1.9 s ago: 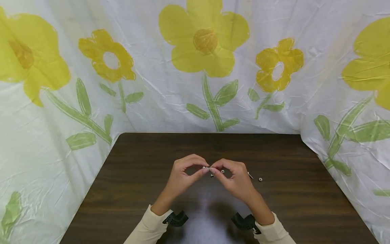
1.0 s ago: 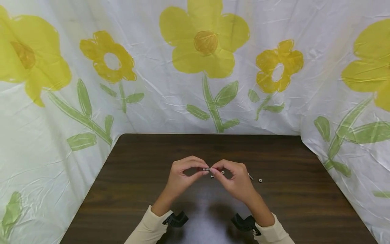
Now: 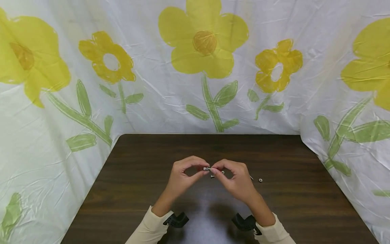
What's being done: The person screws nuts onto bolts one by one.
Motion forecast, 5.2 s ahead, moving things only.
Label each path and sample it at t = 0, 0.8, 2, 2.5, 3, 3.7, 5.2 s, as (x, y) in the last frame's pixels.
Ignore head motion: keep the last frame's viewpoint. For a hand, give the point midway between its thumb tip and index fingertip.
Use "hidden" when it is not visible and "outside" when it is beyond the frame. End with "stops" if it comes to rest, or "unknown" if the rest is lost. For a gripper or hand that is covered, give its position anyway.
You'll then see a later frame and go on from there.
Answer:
silver bolt: (208, 169) (207, 169) (208, 170) (208, 170) (208, 169) (208, 170) (198, 163)
silver hex nut: (205, 169) (205, 169) (206, 169) (205, 170) (206, 169) (205, 170) (197, 163)
left hand: (205, 170) (203, 168) (205, 170) (205, 172) (203, 172) (206, 171) (194, 164)
right hand: (209, 171) (209, 172) (209, 172) (209, 172) (209, 172) (209, 172) (199, 167)

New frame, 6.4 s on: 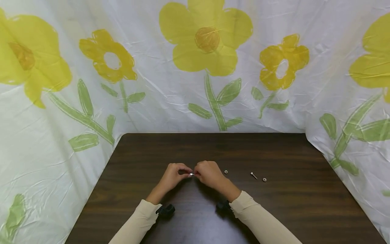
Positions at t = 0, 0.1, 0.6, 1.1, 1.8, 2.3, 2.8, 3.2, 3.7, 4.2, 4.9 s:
left hand: (190, 174) (190, 175) (189, 177) (189, 177) (190, 174) (199, 173) (207, 174) (211, 175) stops
right hand: (192, 176) (192, 177) (191, 179) (190, 179) (199, 177) (215, 170) (223, 170) (224, 174) (224, 175) (222, 174) (221, 170)

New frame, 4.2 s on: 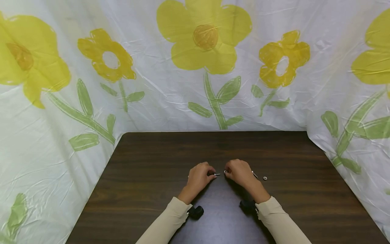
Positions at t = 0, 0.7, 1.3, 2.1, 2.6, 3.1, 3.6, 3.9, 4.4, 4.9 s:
silver bolt: (217, 174) (216, 175) (215, 175) (217, 168) (217, 168) (216, 167) (216, 165) (216, 162) (215, 160) (213, 160)
silver hex nut: (225, 171) (225, 169) (224, 171) (221, 168) (220, 168) (220, 167) (219, 166) (219, 162) (219, 160) (216, 160)
left hand: (214, 175) (214, 175) (213, 174) (214, 168) (213, 168) (212, 167) (212, 166) (211, 163) (210, 161) (209, 161)
right hand: (223, 173) (221, 169) (221, 171) (217, 170) (217, 170) (215, 168) (215, 167) (217, 164) (216, 162) (215, 161)

